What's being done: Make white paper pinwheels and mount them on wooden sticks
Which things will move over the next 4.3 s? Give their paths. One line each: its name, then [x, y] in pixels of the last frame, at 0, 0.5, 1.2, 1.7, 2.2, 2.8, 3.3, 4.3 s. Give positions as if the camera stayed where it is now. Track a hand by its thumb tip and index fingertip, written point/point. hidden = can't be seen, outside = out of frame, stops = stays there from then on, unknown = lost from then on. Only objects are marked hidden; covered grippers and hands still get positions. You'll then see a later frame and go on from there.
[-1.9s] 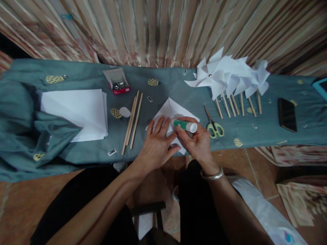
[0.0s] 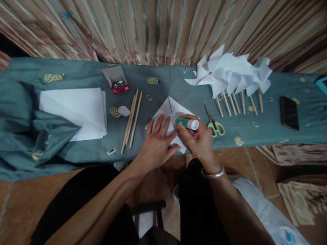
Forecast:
green and white glue stick: [186, 122] [184, 125] [192, 122] [205, 117] [192, 121] [182, 125] [179, 126] [119, 109]
white glue stick cap: [124, 111] [124, 111] [124, 111] [128, 110] [132, 109] [156, 123] [158, 126] [104, 117]
left hand: [178, 147]/[179, 131] [178, 147]/[178, 132] [178, 147]/[178, 131] [139, 115]/[144, 103] [136, 115]/[134, 103] [161, 129]/[157, 118] [163, 132]/[159, 121] [114, 116]/[112, 109]
right hand: [179, 126]/[180, 119] [177, 128]/[178, 122] [185, 124]/[187, 117] [207, 114]/[203, 116] [191, 121]/[187, 119] [182, 127]/[180, 122] [179, 129]/[177, 125] [184, 132]/[178, 124]

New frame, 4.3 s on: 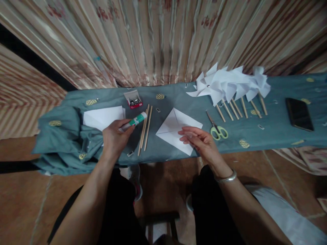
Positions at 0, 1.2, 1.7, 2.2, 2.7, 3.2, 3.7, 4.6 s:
white glue stick cap: [126, 127] [133, 131] stops
left hand: [133, 126]/[131, 121] [175, 151]/[178, 141] [179, 149]/[181, 141] [178, 143]/[180, 140] stops
right hand: [187, 134]/[183, 129] [196, 142]/[188, 137] [194, 145]/[186, 138] [187, 142]/[185, 141] [185, 137]/[184, 138] [186, 136]/[184, 138] [187, 136]/[183, 135] [183, 138]/[176, 130]

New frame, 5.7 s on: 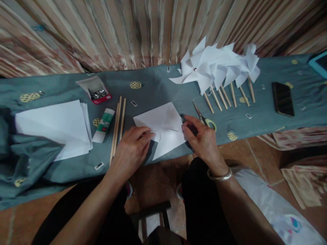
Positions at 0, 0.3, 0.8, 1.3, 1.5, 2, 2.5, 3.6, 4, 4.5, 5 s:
left hand: [148, 140]/[154, 135] [147, 139]/[154, 132] [163, 153]/[166, 149] [162, 155]/[165, 151] [162, 155]/[167, 145] [162, 155]/[167, 149] [162, 154]/[167, 148] [162, 154]/[166, 148] [163, 154]/[166, 149] [161, 155]/[165, 147] [140, 141]/[148, 136]
right hand: [184, 127]/[183, 117] [185, 132]/[184, 124] [184, 138]/[173, 133] [175, 143]/[172, 143] [172, 140]/[170, 140] [169, 139]/[168, 140] [170, 140]/[168, 140] [171, 144]/[159, 138] [168, 146]/[155, 137] [177, 125]/[173, 115] [180, 132]/[178, 124]

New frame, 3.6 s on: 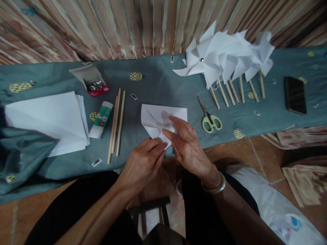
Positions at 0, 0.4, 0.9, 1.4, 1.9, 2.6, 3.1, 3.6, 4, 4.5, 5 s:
left hand: [163, 152]/[168, 146] [164, 151]/[168, 146] [162, 152]/[167, 144] [140, 137]/[149, 132] [162, 152]/[166, 145] [159, 155]/[164, 153] [161, 157]/[170, 147] [160, 156]/[167, 147] stops
right hand: [172, 141]/[160, 134] [170, 143]/[156, 133] [180, 120]/[175, 110] [183, 129]/[181, 120] [183, 136]/[174, 129] [178, 144]/[174, 142] [171, 138]/[169, 138] [169, 137]/[169, 138] [170, 137]/[169, 138] [170, 137]/[163, 133] [171, 142]/[157, 133]

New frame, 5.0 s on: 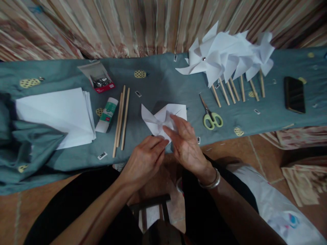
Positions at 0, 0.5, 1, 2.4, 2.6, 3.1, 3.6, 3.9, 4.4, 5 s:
left hand: [163, 150]/[170, 143] [163, 149]/[169, 142] [163, 148]/[169, 142] [167, 145]/[170, 137] [167, 145]/[171, 139] [166, 144]/[171, 138] [163, 141]/[167, 136] [166, 144]/[170, 142] [163, 143]/[166, 140] [164, 145]/[166, 142]
right hand: [173, 138]/[160, 129] [172, 142]/[159, 129] [182, 116]/[178, 102] [188, 128]/[187, 120] [187, 129]/[187, 122] [191, 127]/[191, 119] [189, 133]/[180, 128] [194, 132]/[181, 129] [190, 139]/[182, 130] [177, 132]/[174, 132]

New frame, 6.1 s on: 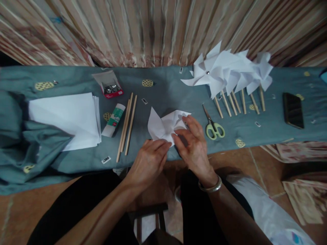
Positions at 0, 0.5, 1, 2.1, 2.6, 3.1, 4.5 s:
left hand: [167, 150]/[173, 145] [166, 150]/[172, 146] [166, 149]/[171, 146] [166, 148]/[172, 146] [165, 150]/[172, 146] [159, 155]/[167, 151] [161, 128]/[162, 129]
right hand: [175, 136]/[173, 133] [177, 137]/[173, 131] [180, 141]/[170, 133] [179, 141]/[168, 131] [177, 142]/[167, 132] [174, 143]/[163, 131] [178, 140]/[168, 132]

